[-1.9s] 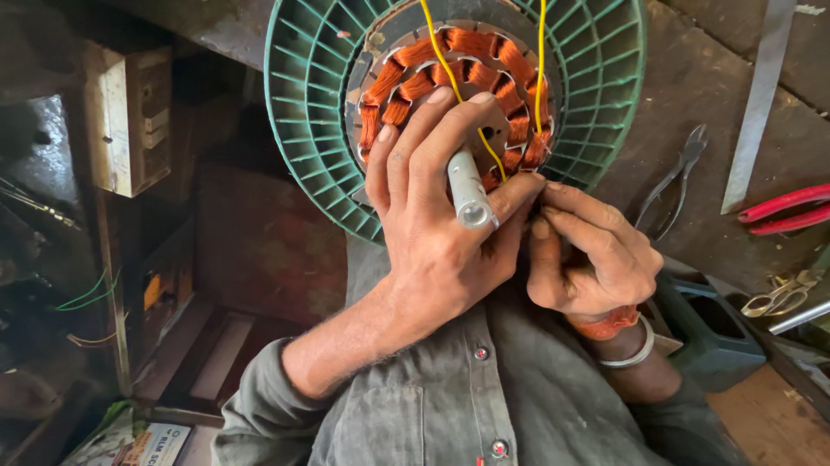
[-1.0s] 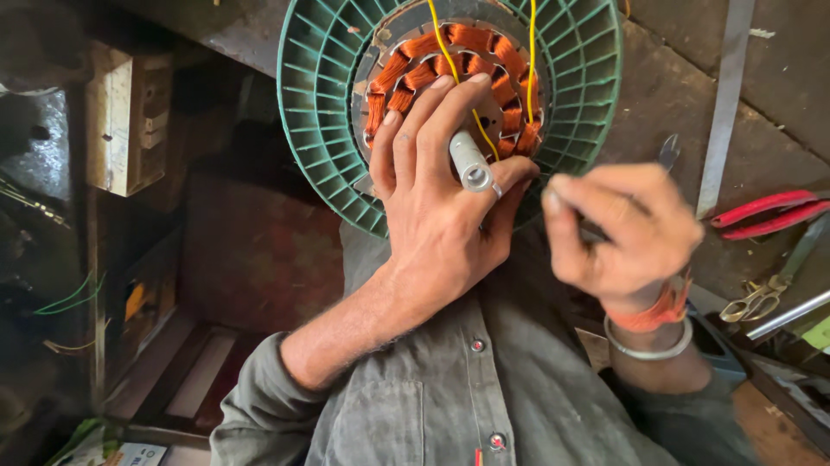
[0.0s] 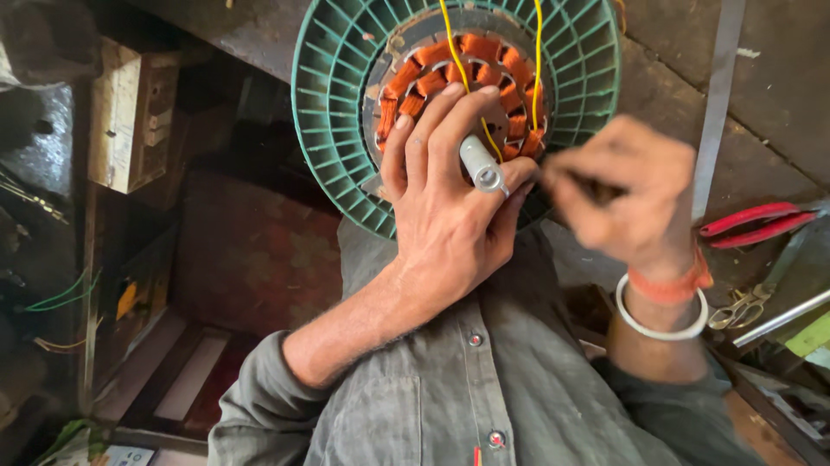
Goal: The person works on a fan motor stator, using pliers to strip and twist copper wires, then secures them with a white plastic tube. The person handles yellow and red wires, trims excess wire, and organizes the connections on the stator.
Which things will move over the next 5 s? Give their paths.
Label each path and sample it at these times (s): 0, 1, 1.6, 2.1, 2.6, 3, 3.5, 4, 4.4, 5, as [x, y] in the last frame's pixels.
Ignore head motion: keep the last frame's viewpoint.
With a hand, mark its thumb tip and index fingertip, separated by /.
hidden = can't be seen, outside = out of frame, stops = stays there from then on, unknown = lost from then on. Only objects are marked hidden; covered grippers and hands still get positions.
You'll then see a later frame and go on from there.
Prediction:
left hand: [517, 192]/[529, 174] [528, 180]/[525, 166] [527, 178]/[531, 165] [524, 173]/[530, 158] [519, 164]/[533, 151] [530, 169]/[538, 155] [531, 173]/[535, 157] [533, 169]/[534, 153] [525, 167]/[524, 153] [523, 162]/[520, 146]
right hand: [546, 178]/[543, 180] [555, 195]/[567, 189] [549, 190]/[562, 185] [549, 189]/[560, 184] [549, 187]/[557, 180] [561, 186]/[566, 176] [571, 146]/[579, 137] [565, 154]/[573, 141] [562, 163]/[565, 148] [539, 172]/[551, 166]

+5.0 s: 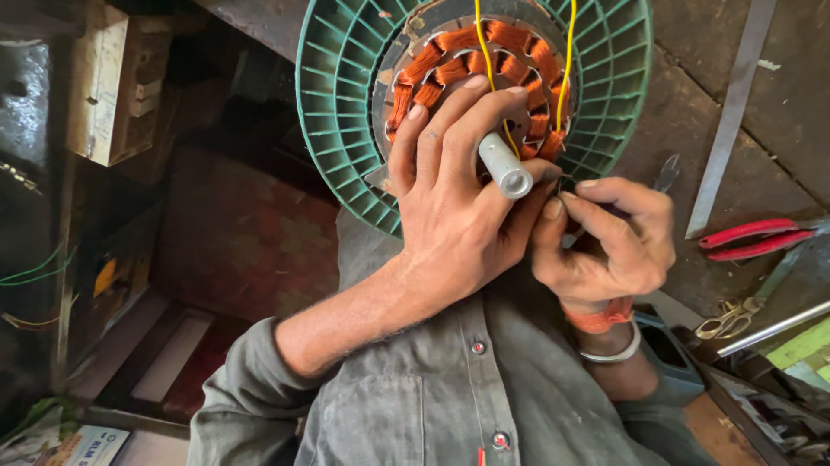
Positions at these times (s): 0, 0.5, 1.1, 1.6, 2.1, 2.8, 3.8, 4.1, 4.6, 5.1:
left hand: [548, 179]/[550, 164] [544, 177]/[546, 169] [541, 176]/[551, 167] [544, 176]/[554, 167] [548, 184]/[555, 173] [537, 186]/[550, 172] [544, 179]/[538, 165] [545, 174]/[523, 168] [541, 180]/[524, 168] [551, 185]/[518, 182]
right hand: [557, 189]/[572, 186] [554, 188]/[570, 190] [555, 191]/[572, 192] [555, 186]/[576, 189] [578, 178]/[594, 165] [564, 187]/[584, 169] [555, 183]/[572, 188] [566, 183]/[582, 176] [563, 179]/[579, 182] [559, 175]/[584, 184]

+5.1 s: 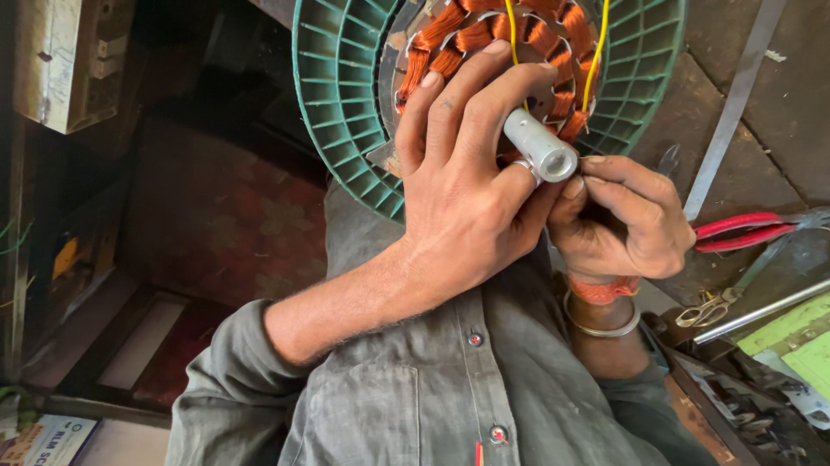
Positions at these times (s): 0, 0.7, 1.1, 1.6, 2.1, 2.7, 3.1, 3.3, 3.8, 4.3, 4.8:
left hand: [570, 175]/[534, 169] [557, 182]/[532, 179] [553, 176]/[525, 180] [549, 165]/[552, 150] [539, 174]/[542, 164] [538, 159]/[550, 137] [548, 165]/[548, 152] [552, 169]/[551, 158] [554, 165]/[529, 169] [550, 159]/[552, 147] [555, 158]/[559, 137]
right hand: [575, 166]/[600, 176] [583, 171]/[645, 195] [586, 150]/[660, 172] [576, 178]/[657, 161] [608, 157]/[623, 130] [626, 133]/[593, 159] [625, 161]/[623, 143] [622, 152]/[610, 139] [641, 151]/[621, 160] [617, 155]/[630, 124] [631, 185]/[625, 171]

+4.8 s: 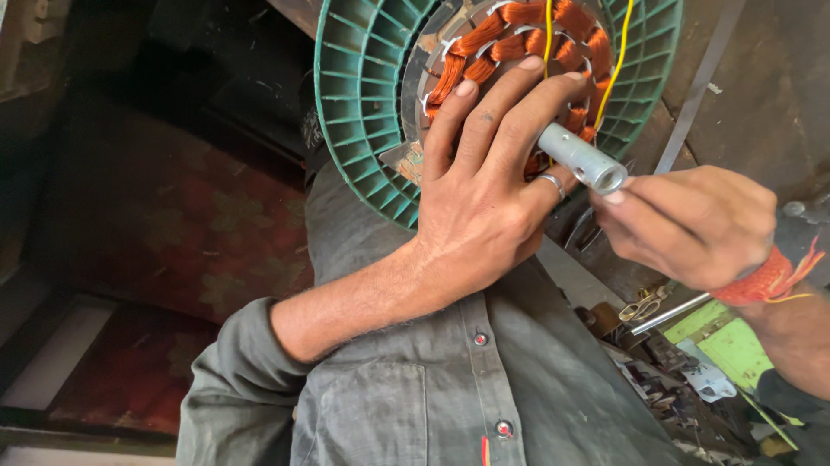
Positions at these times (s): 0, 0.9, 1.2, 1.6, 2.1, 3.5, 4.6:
left hand: [564, 179]/[567, 162] [559, 180]/[563, 168] [566, 180]/[550, 178] [559, 181]/[575, 159] [566, 180]/[566, 163] [551, 172]/[570, 145] [567, 173]/[568, 153]
right hand: [610, 206]/[615, 194] [628, 183]/[595, 191] [609, 182]/[623, 173] [623, 176]/[600, 186] [603, 183]/[606, 166] [596, 167]/[608, 149] [607, 180]/[607, 170]

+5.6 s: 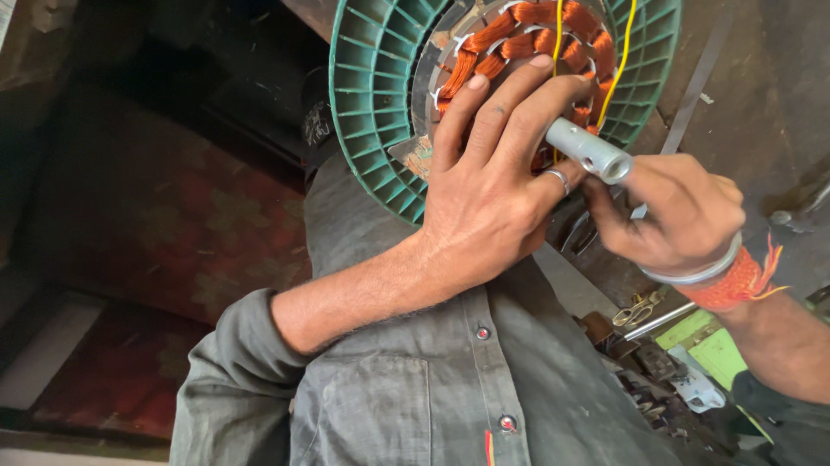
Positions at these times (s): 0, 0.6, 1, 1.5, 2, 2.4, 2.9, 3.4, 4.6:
left hand: [565, 179]/[573, 160] [569, 178]/[572, 161] [568, 182]/[582, 159] [579, 178]/[576, 160] [563, 180]/[594, 169] [607, 188]/[609, 181] [607, 184]/[615, 169] [604, 205]/[630, 170] [408, 226]/[420, 209]
right hand: [604, 179]/[626, 164] [601, 189]/[625, 170] [605, 171]/[617, 156] [661, 158]/[612, 179] [602, 177]/[651, 174] [617, 182]/[662, 198] [723, 225]/[733, 200] [570, 226]/[614, 218] [481, 209]/[507, 198]

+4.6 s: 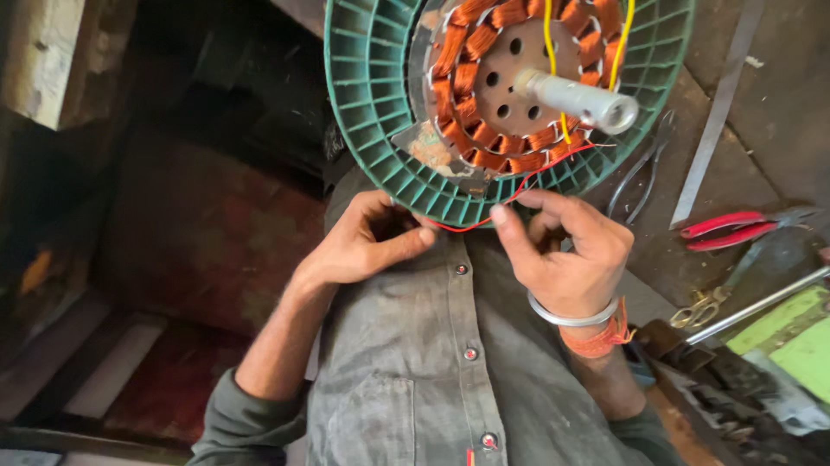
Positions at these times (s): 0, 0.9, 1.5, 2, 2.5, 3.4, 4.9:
dark metal cutting pliers: [647, 166] [647, 166] [672, 155] [732, 192] [673, 174] [673, 176] [733, 115]
thin red wire: [508, 198] [613, 187] hidden hidden hidden hidden [588, 140]
left hand: [434, 234]/[444, 216] [575, 227]/[591, 194] [674, 157]/[696, 139] [671, 119]/[685, 111] [661, 105]/[658, 109] [645, 113]/[649, 118] [497, 201]/[498, 145]
right hand: [503, 208]/[528, 194] [662, 201]/[723, 188] [650, 178]/[673, 178] [683, 259]/[685, 216] [664, 241]/[631, 189] [665, 213]/[640, 206] [554, 151]/[560, 150]

